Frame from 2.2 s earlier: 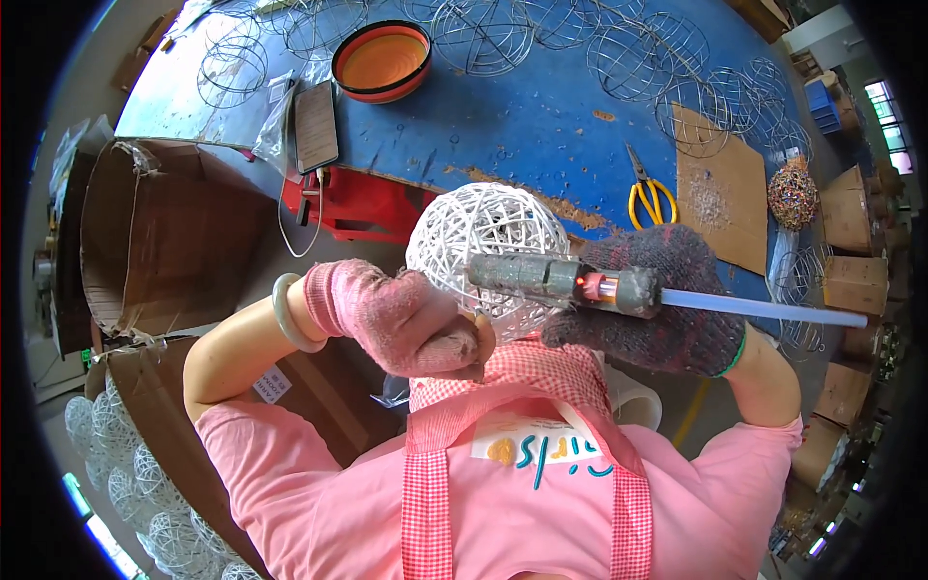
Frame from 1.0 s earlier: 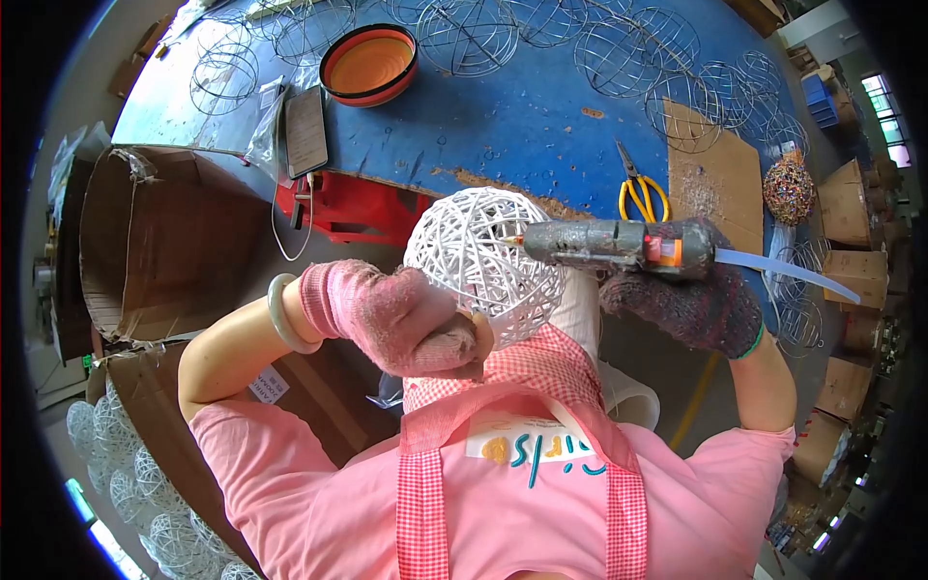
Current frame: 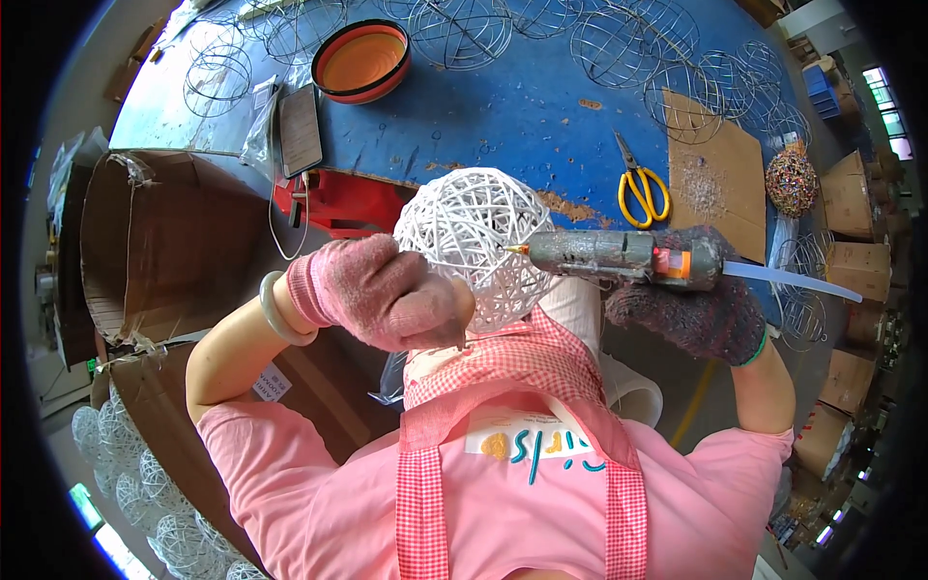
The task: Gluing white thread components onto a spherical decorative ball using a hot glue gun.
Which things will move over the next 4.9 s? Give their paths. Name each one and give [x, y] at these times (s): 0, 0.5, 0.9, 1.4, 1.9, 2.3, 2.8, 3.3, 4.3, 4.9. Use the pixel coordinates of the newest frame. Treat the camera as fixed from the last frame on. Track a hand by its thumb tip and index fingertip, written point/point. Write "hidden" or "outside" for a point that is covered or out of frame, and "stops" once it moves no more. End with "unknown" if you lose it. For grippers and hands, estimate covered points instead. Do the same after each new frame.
white woven ball: [474, 246] [475, 242] [476, 238] [473, 231] [336, 130] [523, 99] [560, 89] [551, 80] stops
hot glue gun: [626, 258] [616, 254] [625, 259] [627, 250] [697, 187] [705, 219] [723, 219] [726, 234] stops
left hand: [429, 267]/[429, 306] [422, 265]/[432, 287] [425, 261]/[437, 264] [421, 236]/[418, 234] [351, 114]/[345, 102] [528, 42]/[517, 33] [581, 45]/[573, 41] [520, 111]/[520, 108] [577, 316]/[577, 312] [564, 273]/[559, 263]
right hand: [612, 318]/[614, 277] [599, 314]/[608, 277] [611, 321]/[616, 273] [633, 286]/[628, 263] [705, 197]/[695, 216] [707, 219]/[699, 229] [742, 222]/[716, 221] [742, 299]/[726, 296] [609, 382]/[608, 384] [618, 429]/[613, 434]

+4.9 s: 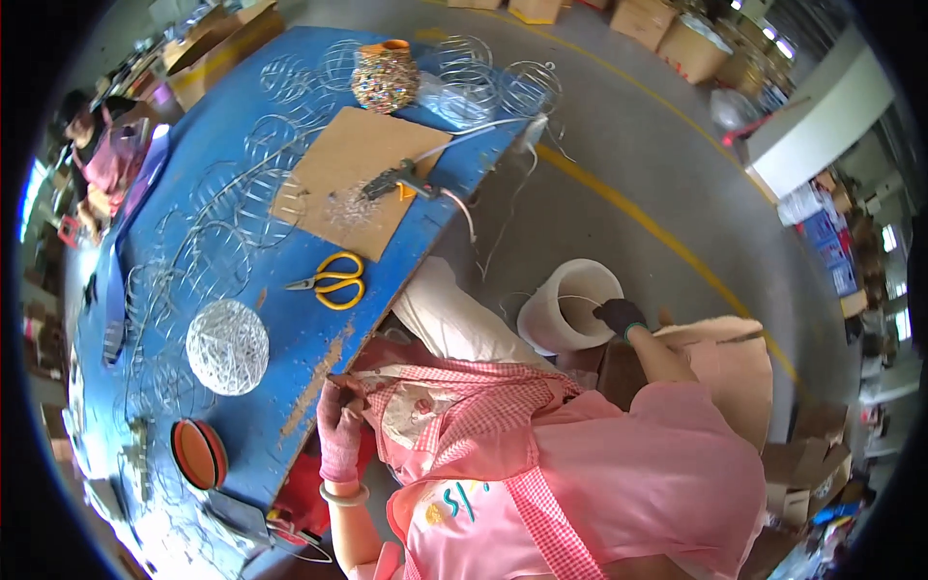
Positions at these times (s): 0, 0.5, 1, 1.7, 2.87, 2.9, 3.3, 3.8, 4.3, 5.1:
left hand: [359, 399]/[359, 392] [340, 302]/[346, 304] [339, 76]/[341, 159] [614, 38]/[600, 61] outside outside outside outside outside outside
right hand: [597, 314]/[604, 317] [598, 282]/[605, 282] [613, 371]/[619, 376] [657, 325]/[664, 334] outside outside outside outside outside outside

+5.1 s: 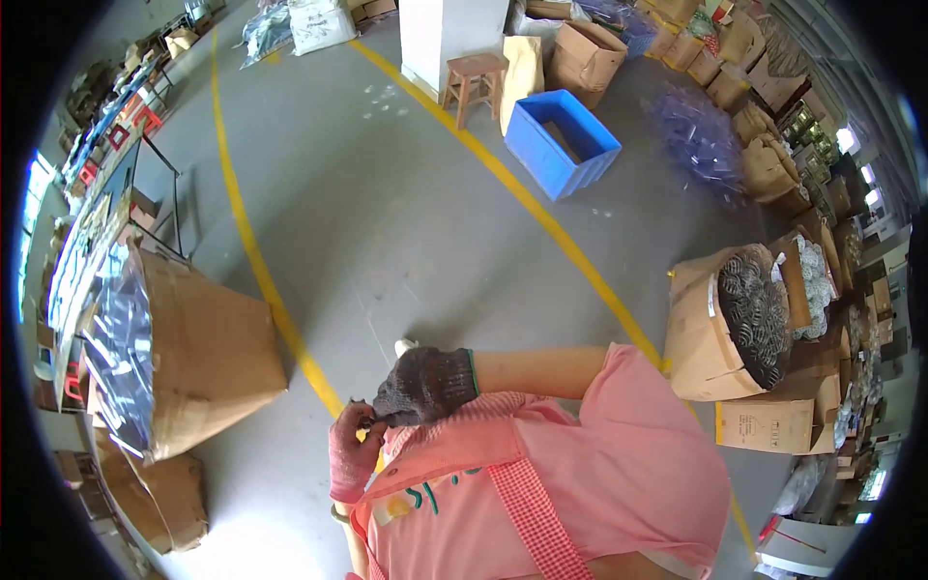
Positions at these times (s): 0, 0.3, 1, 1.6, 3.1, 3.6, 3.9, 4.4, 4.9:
left hand: [380, 427]/[372, 417] [293, 238]/[290, 226] [227, 81]/[225, 77] [220, 36]/[220, 36] [197, 17]/[197, 17] [198, 11]/[198, 12] [203, 7]/[204, 6] [201, 6]/[202, 5] outside
right hand: [397, 423]/[398, 410] [303, 226]/[303, 220] [229, 74]/[231, 74] [225, 33]/[226, 37] [198, 15]/[198, 17] [200, 10]/[201, 12] [204, 6]/[205, 7] [202, 3]/[203, 4] outside

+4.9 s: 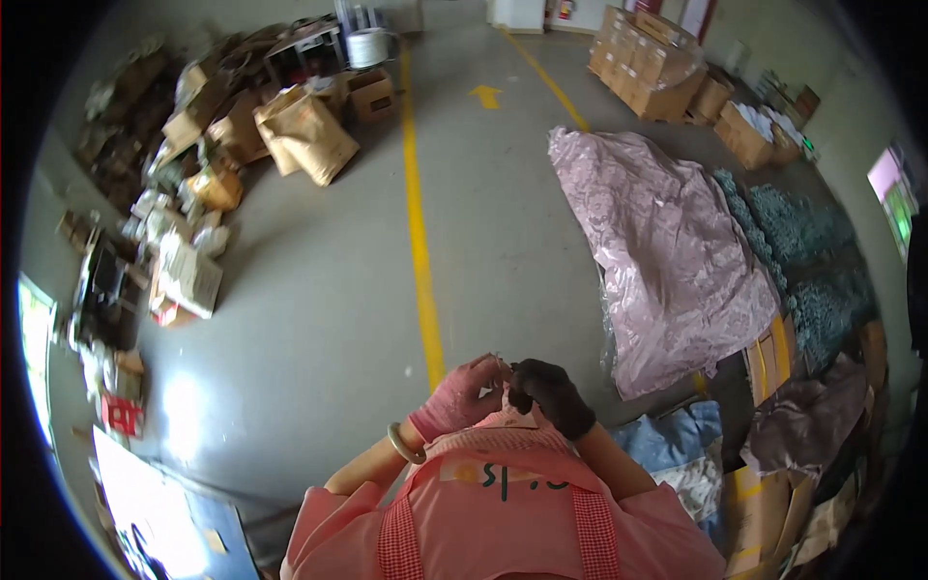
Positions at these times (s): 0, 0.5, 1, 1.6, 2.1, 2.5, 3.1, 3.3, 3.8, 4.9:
left hand: [497, 390]/[504, 377] [500, 133]/[502, 124] [494, 53]/[496, 51] [520, 16]/[519, 15] [528, 1]/[527, 1] outside [573, 0]/[573, 1] outside [601, 3]/[599, 3] [677, 30]/[676, 30]
right hand: [519, 378]/[513, 386] [505, 130]/[503, 135] [497, 50]/[499, 51] [522, 14]/[522, 16] outside outside outside outside [629, 5]/[627, 6] [688, 32]/[687, 33]

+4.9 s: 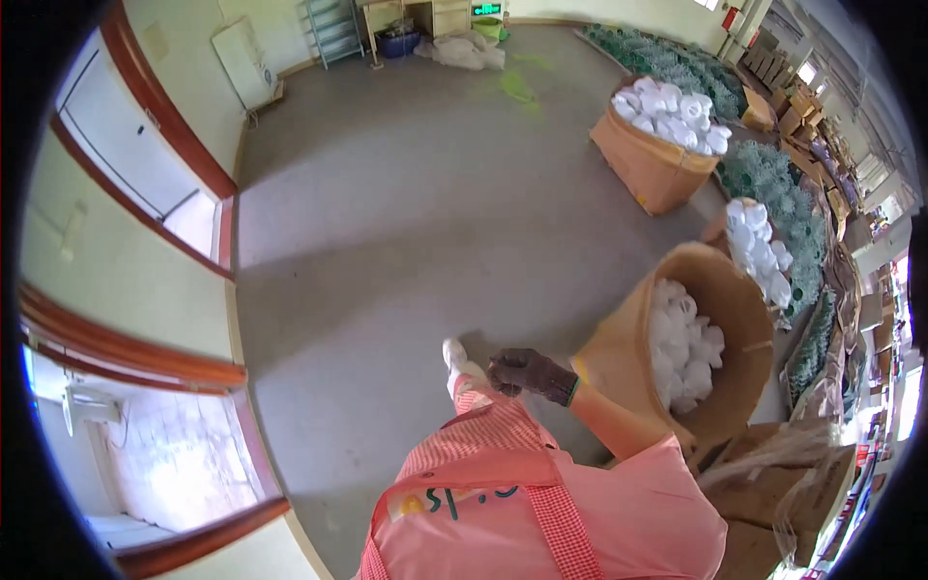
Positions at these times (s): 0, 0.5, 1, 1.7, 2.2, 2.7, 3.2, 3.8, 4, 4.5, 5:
white mug: hidden outside outside outside outside outside outside [280, 11] [276, 15] [264, 33] [253, 52]
pale lilac mug lid: hidden hidden outside outside outside outside outside [277, 6] [272, 5] [261, 18] [256, 31]
water dispenser door: [258, 61] [258, 61] [258, 61] [258, 61] [258, 61] [258, 61] [244, 60] [257, 25] [243, 11] stops
left hand: [419, 421]/[419, 428] [333, 247]/[335, 256] [323, 90]/[323, 96] [298, 77]/[299, 80] [296, 51]/[297, 54] [272, 58]/[270, 61] [251, 42]/[250, 43] [280, 23]/[276, 26] [282, 13]/[274, 15] [268, 26]/[257, 32] [264, 40]/[255, 46]
right hand: [492, 371]/[493, 377] [371, 124]/[372, 132] [383, 56]/[383, 60] [353, 14]/[353, 16] outside outside/[381, 2] outside/[323, 1] [285, 12]/[287, 15] [281, 17]/[284, 20] [268, 35]/[271, 37] [258, 55]/[261, 57]

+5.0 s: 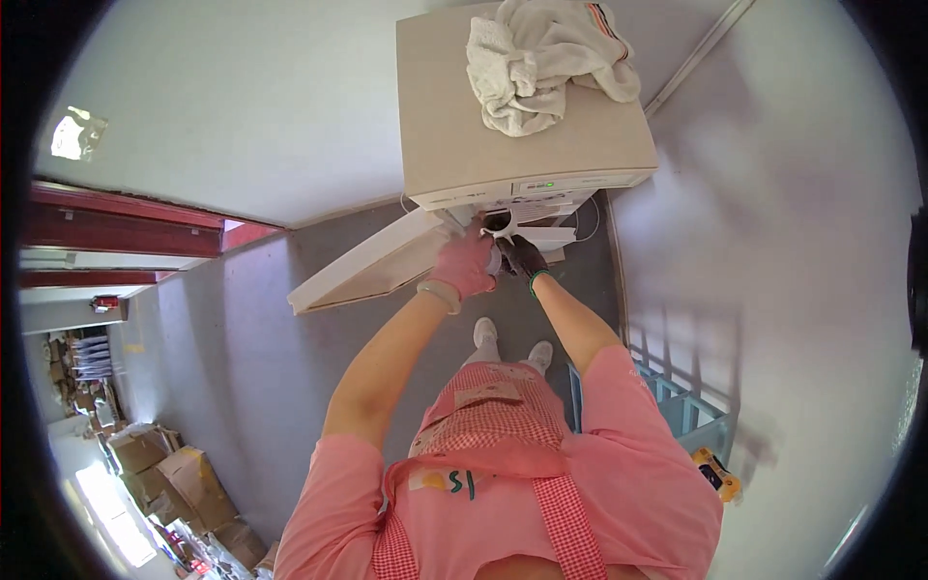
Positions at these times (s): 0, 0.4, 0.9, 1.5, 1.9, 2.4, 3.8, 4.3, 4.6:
left hand: [486, 288]/[486, 240] [475, 292]/[477, 251] [471, 291]/[474, 254] [473, 292]/[475, 255] [470, 292]/[475, 257] [468, 292]/[474, 254] [468, 289]/[472, 251] stops

